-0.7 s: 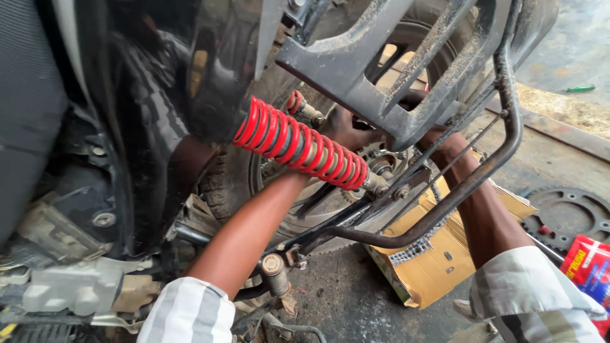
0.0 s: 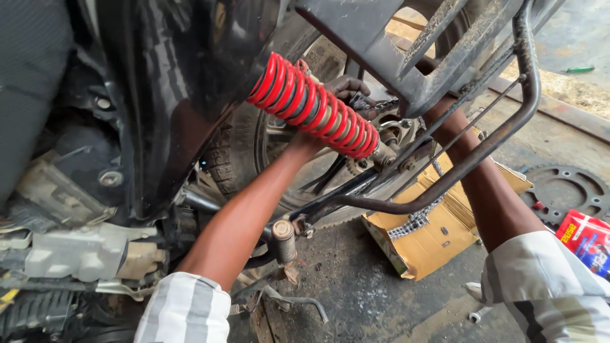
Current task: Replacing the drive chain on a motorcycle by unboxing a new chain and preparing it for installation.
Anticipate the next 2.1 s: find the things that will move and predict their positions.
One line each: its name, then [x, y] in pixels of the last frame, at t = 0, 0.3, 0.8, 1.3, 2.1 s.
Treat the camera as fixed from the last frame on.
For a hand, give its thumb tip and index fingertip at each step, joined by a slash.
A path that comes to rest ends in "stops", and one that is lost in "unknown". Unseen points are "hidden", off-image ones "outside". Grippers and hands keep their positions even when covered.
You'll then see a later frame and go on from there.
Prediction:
new silver drive chain: [405, 110] [400, 103] [414, 101] [425, 96] [355, 102]
left hand: [346, 131]/[352, 110] [344, 137]/[351, 117] [332, 129]/[326, 123] [318, 136]/[325, 125] [259, 196]/[258, 186]
right hand: [406, 97]/[406, 88] [445, 93]/[443, 86] [477, 118]/[473, 115] [372, 266]/[357, 253] [298, 159]/[284, 149]

